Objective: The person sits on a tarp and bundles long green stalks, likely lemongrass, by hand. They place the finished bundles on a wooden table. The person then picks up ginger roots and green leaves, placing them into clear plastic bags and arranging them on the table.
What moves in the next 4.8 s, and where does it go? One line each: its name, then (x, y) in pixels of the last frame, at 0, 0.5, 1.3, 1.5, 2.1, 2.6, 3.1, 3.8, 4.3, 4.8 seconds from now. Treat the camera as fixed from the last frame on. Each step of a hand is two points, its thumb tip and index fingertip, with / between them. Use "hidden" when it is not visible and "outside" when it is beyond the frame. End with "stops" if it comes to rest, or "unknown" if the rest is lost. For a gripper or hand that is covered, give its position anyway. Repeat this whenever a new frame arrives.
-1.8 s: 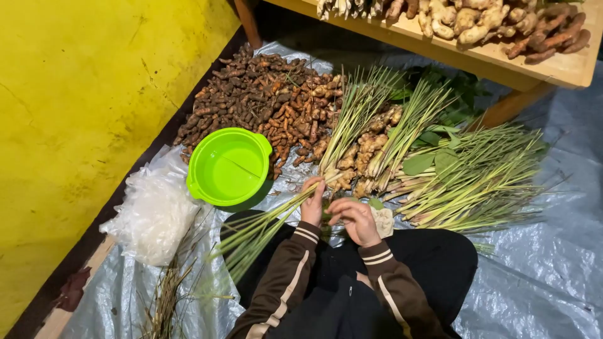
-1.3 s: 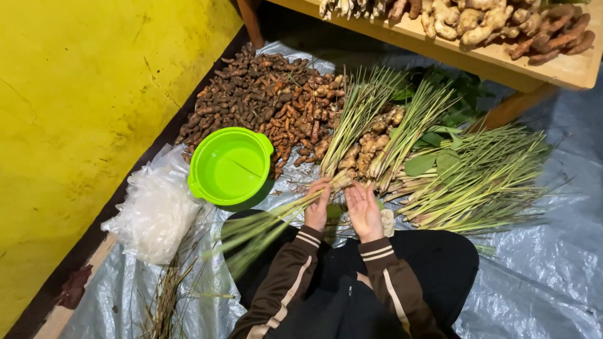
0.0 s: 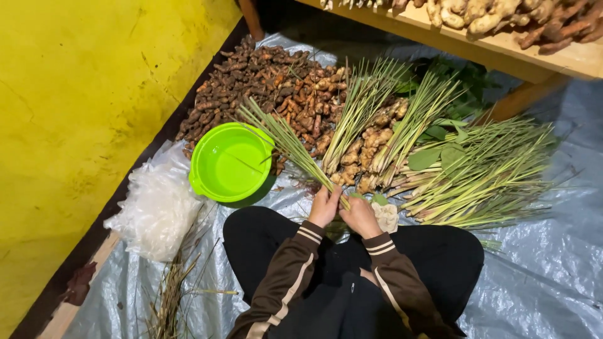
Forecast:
lemongrass bundle: (297, 155) (322, 136) (411, 134) (418, 128) stops
lemongrass bundle: (358, 115) (358, 115) (358, 115) (358, 115) (358, 115) (364, 117) (369, 124) (369, 137) (382, 138) (372, 133)
left hand: (340, 189)/(339, 190) (341, 177)/(346, 182) (306, 179)/(307, 177) (321, 180)/(318, 178) (344, 174)/(340, 160) (343, 175)/(339, 170) (354, 178)/(355, 180) (351, 191)/(352, 188) (355, 201)/(353, 184) (334, 188)/(347, 190)
right hand: (338, 209)/(342, 207) (357, 202)/(349, 197) (383, 174)/(398, 161) (387, 178)/(398, 165) (386, 193)/(390, 180) (374, 196)/(375, 185) (364, 189)/(365, 182) (351, 186)/(352, 184) (350, 179)/(363, 181) (343, 186)/(349, 181)

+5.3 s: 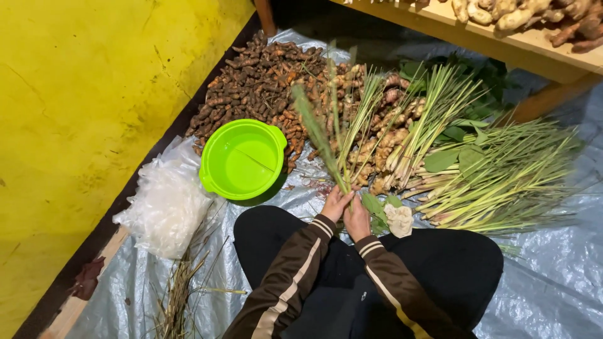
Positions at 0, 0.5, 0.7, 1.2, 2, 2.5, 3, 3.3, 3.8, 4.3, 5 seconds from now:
lemongrass bundle: (323, 143) (287, 169) (281, 171) (296, 172) (273, 197) (273, 202) (274, 201) (272, 202) (275, 199) (281, 191) (282, 182)
left hand: (349, 188)/(351, 182) (337, 184)/(331, 183) (331, 175)/(336, 180) (361, 205)/(351, 209) (338, 183)/(324, 180) (337, 186)/(326, 183) (339, 187)/(329, 182) (338, 190)/(330, 184) (341, 195)/(335, 190) (342, 175)/(340, 168) (338, 171)/(343, 165)
right hand: (345, 204)/(348, 198) (357, 191)/(349, 203) (352, 188)/(347, 195) (363, 183)/(362, 184) (335, 201)/(337, 199) (333, 203)/(332, 200) (346, 194)/(352, 189) (354, 189)/(363, 182) (350, 191)/(363, 178) (350, 193)/(346, 199) (382, 172)/(368, 167)

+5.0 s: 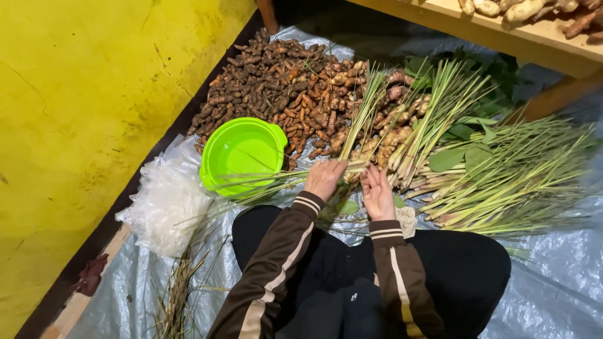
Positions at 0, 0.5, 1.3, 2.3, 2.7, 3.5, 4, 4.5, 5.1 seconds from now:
lemongrass bundle: (285, 179) (296, 174) (322, 128) (401, 135) (416, 131) (428, 114) (427, 124) stops
left hand: (340, 168)/(346, 163) (353, 190)/(349, 187) (353, 176)/(350, 175) (358, 187)/(360, 186) (366, 186)/(366, 188) (343, 173)/(343, 167) (332, 175)/(332, 172) (340, 177)/(332, 165) (343, 178)/(334, 167)
right hand: (385, 169)/(371, 165) (361, 183)/(360, 181) (344, 195)/(347, 198) (361, 175)/(360, 173) (378, 171)/(370, 183) (397, 152)/(410, 151) (402, 151)/(410, 143) (350, 176)/(355, 167) (344, 182)/(347, 174)

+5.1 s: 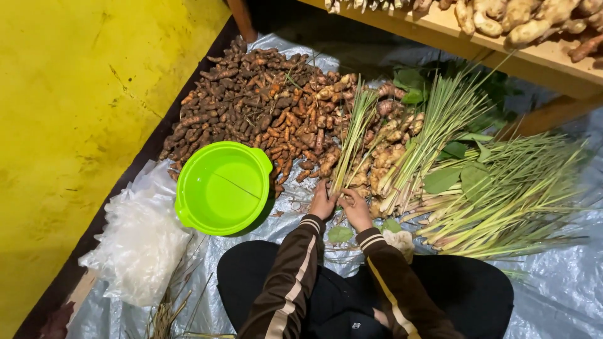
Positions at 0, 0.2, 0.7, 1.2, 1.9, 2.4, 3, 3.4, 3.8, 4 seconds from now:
lemongrass bundle: (352, 139) (348, 143) (357, 156) (363, 173) (396, 169) (396, 164) (353, 172) (301, 177) (304, 212) (323, 200)
left hand: (339, 192)/(328, 180) (341, 194)/(334, 183) (347, 194)/(348, 189) (357, 216)/(360, 203) (347, 199)/(339, 188) (364, 196)/(368, 188) (364, 187)/(372, 186) (335, 179)/(340, 186) (354, 195)/(361, 213) (365, 211)/(366, 215)
right hand: (340, 197)/(343, 188) (343, 197)/(352, 182) (347, 202)/(348, 189) (358, 215)/(357, 200) (378, 207)/(370, 214) (377, 198)/(370, 199) (357, 202)/(352, 204) (373, 205)/(364, 214) (376, 192)/(373, 202) (382, 190)/(381, 196)

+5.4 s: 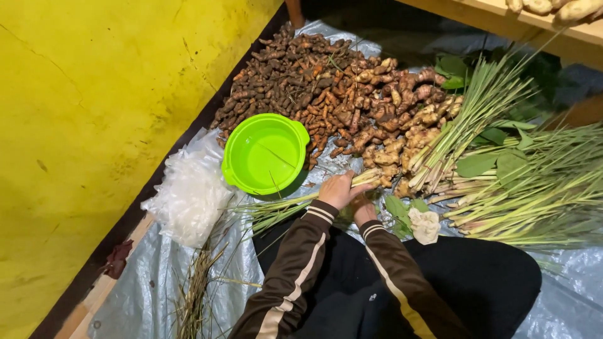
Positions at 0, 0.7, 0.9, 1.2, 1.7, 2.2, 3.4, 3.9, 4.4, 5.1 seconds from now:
lemongrass bundle: (306, 201) (320, 201) (322, 205) (329, 205) (335, 210) (337, 211) (336, 199) (345, 191) (339, 181) (352, 138)
left hand: (370, 187)/(353, 184) (378, 183)/(365, 180) (384, 183)/(372, 177) (390, 188)/(379, 182) (399, 197)/(387, 197) (402, 204)/(394, 196) (388, 187)/(384, 175) (392, 174)/(387, 166) (399, 191)/(397, 178) (381, 186)/(386, 174)
right hand: (354, 198)/(354, 193) (407, 182)/(413, 179) (417, 183)/(423, 178) (420, 187)/(433, 180) (416, 181)/(416, 170) (415, 195)/(420, 176) (393, 191)/(390, 193) (429, 183)/(415, 167) (440, 170)/(420, 160) (404, 190)/(397, 186)

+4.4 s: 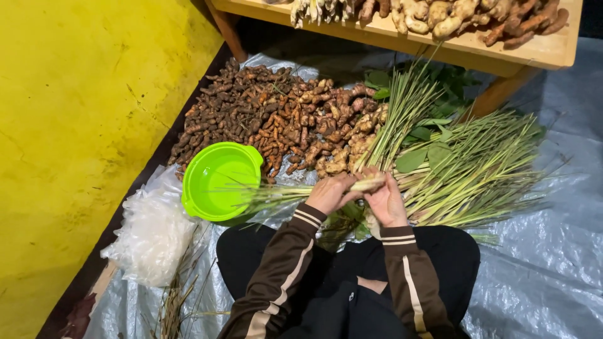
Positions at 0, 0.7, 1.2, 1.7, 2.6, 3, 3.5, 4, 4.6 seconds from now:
lemongrass bundle: hidden hidden hidden hidden hidden (390, 137) (373, 155) (371, 162) (336, 157)
lemongrass bundle: (393, 127) (393, 127) (393, 127) (393, 127) (393, 127) (385, 132) (360, 152) (333, 156) (331, 154)
lemongrass bundle: (303, 192) (311, 151) (315, 146) (317, 158) (323, 156) (327, 160) (333, 158) (325, 163) (329, 162)
left hand: (357, 194)/(354, 182) (343, 192)/(346, 181) (344, 179)/(340, 174) (341, 187)/(345, 183) (335, 192)/(332, 191) (342, 193)/(336, 188) (346, 189)/(340, 184) (344, 197)/(338, 186) (346, 203)/(333, 185)
right hand: (391, 171)/(373, 165) (364, 194)/(358, 191) (353, 199)/(351, 192) (368, 194)/(356, 199) (361, 167)/(383, 164) (368, 168)/(387, 161) (360, 199)/(360, 185) (353, 197)/(353, 192) (355, 181)/(356, 178)

